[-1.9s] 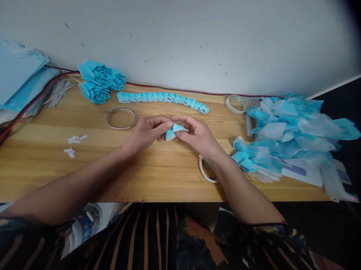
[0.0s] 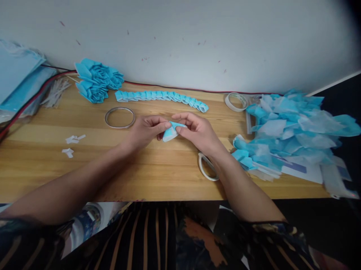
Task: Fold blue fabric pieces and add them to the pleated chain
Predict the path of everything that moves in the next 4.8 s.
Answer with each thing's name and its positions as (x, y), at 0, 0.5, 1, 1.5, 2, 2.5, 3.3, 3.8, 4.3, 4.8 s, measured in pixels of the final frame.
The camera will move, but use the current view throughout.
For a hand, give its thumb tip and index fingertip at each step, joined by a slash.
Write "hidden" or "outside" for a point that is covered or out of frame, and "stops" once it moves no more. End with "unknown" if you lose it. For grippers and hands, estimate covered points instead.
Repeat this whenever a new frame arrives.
small blue and white fabric piece: (172, 130) (170, 131) (173, 129) (173, 130) (170, 128) (169, 124) (168, 123) (168, 117) (169, 114) (168, 118)
left hand: (176, 124)/(167, 132) (177, 126)/(167, 133) (178, 125)/(172, 131) (176, 128)/(171, 132) (172, 122)/(165, 127) (169, 117)/(163, 122) (170, 114)/(163, 122) (167, 111)/(164, 117) stops
right hand: (174, 129)/(171, 119) (171, 132)/(167, 120) (174, 131)/(170, 117) (173, 133)/(168, 118) (197, 113)/(191, 103) (191, 138)/(187, 136) (175, 132)/(162, 129) (167, 126)/(164, 129) (175, 123)/(172, 123) (178, 124)/(166, 120)

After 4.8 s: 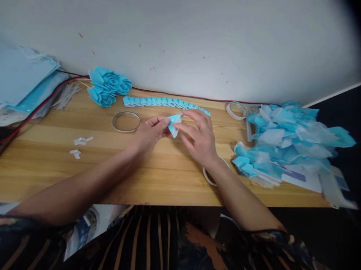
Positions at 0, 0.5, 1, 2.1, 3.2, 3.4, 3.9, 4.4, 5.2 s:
small blue and white fabric piece: (174, 124) (177, 122) (179, 122) (179, 124) (178, 128) stops
left hand: (174, 118)/(169, 124) (177, 122)/(171, 124) (178, 124)/(173, 126) (179, 124)/(175, 130) (175, 126)/(170, 136) (176, 127)/(170, 137) (180, 125)/(172, 136) (176, 127)/(170, 136) (182, 132)/(174, 136)
right hand: (183, 130)/(172, 126) (180, 130)/(178, 130) (181, 128)/(184, 126) (180, 129)/(179, 120) (179, 131)/(177, 121) (179, 131)/(179, 129) (180, 132)/(184, 134) (179, 132)/(177, 131) (181, 131)/(182, 132)

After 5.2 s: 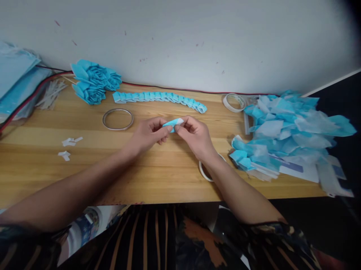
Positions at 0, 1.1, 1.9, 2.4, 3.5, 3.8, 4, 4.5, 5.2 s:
small blue and white fabric piece: (173, 124) (172, 123) (168, 118) (170, 121) (171, 124) (170, 123) (169, 122) (169, 122) (172, 122)
left hand: (176, 128)/(168, 133) (173, 129)/(167, 131) (172, 124)/(162, 128) (174, 127)/(166, 129) (171, 126)/(167, 132) (172, 125)/(167, 130) (170, 124)/(166, 129) (174, 127)/(167, 130) (174, 129)/(168, 134)
right hand: (174, 127)/(176, 128) (187, 116)/(183, 116) (174, 126)/(176, 128) (174, 126)/(178, 124) (174, 125)/(171, 114) (182, 128)/(176, 113) (176, 131)/(169, 126) (172, 127)/(174, 130) (173, 128)/(173, 125)

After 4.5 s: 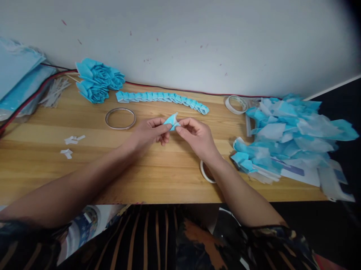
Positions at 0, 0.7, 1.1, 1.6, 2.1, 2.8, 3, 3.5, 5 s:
small blue and white fabric piece: (172, 122) (175, 122) (173, 124) (175, 131) (174, 129) (174, 133) (175, 130) (175, 134) (174, 130)
left hand: (176, 127)/(169, 130) (176, 129)/(170, 134) (173, 129)/(168, 136) (175, 135)/(169, 140) (176, 132)/(171, 135) (178, 135)/(169, 141) (176, 135)/(169, 140) (174, 135)/(169, 142) (173, 132)/(167, 139)
right hand: (175, 127)/(176, 130) (176, 128)/(175, 126) (176, 129)/(174, 127) (175, 129)/(177, 128) (185, 128)/(172, 127) (173, 129)/(181, 132) (177, 130)/(176, 123) (179, 128)/(177, 130) (177, 130)/(173, 119)

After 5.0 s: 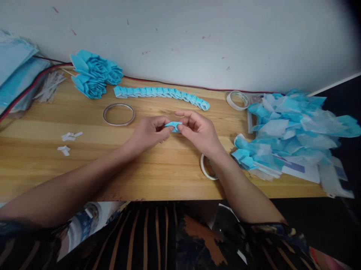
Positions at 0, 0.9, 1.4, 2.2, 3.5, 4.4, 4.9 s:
small blue and white fabric piece: (174, 126) (173, 126) (175, 123) (172, 124) (168, 119) (169, 120) (173, 125)
left hand: (173, 128)/(167, 135) (174, 125)/(168, 128) (179, 124)/(171, 130) (176, 128)/(169, 128) (169, 121)/(164, 125) (171, 123)/(166, 127) (174, 128)/(169, 133)
right hand: (177, 126)/(173, 115) (182, 120)/(176, 113) (178, 126)/(173, 114) (176, 127)/(173, 117) (200, 134)/(197, 132) (200, 130)/(199, 132) (204, 124)/(198, 126)

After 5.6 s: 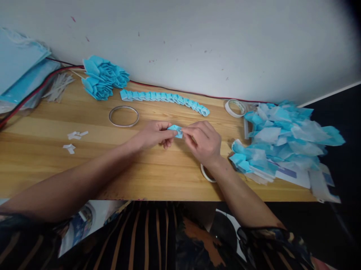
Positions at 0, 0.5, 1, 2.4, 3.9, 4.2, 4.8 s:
small blue and white fabric piece: (176, 131) (175, 130) (175, 128) (181, 129) (177, 124) (176, 124) (179, 130)
left hand: (177, 133)/(172, 138) (177, 133)/(173, 137) (173, 126)/(172, 134) (180, 131)/(175, 135) (177, 129)/(170, 132) (176, 128)/(170, 132) (176, 133)/(172, 138)
right hand: (185, 132)/(178, 133) (183, 135)/(176, 135) (184, 137)/(176, 135) (183, 134)/(180, 117) (197, 133)/(196, 138) (198, 131)/(196, 133) (192, 132)/(188, 133)

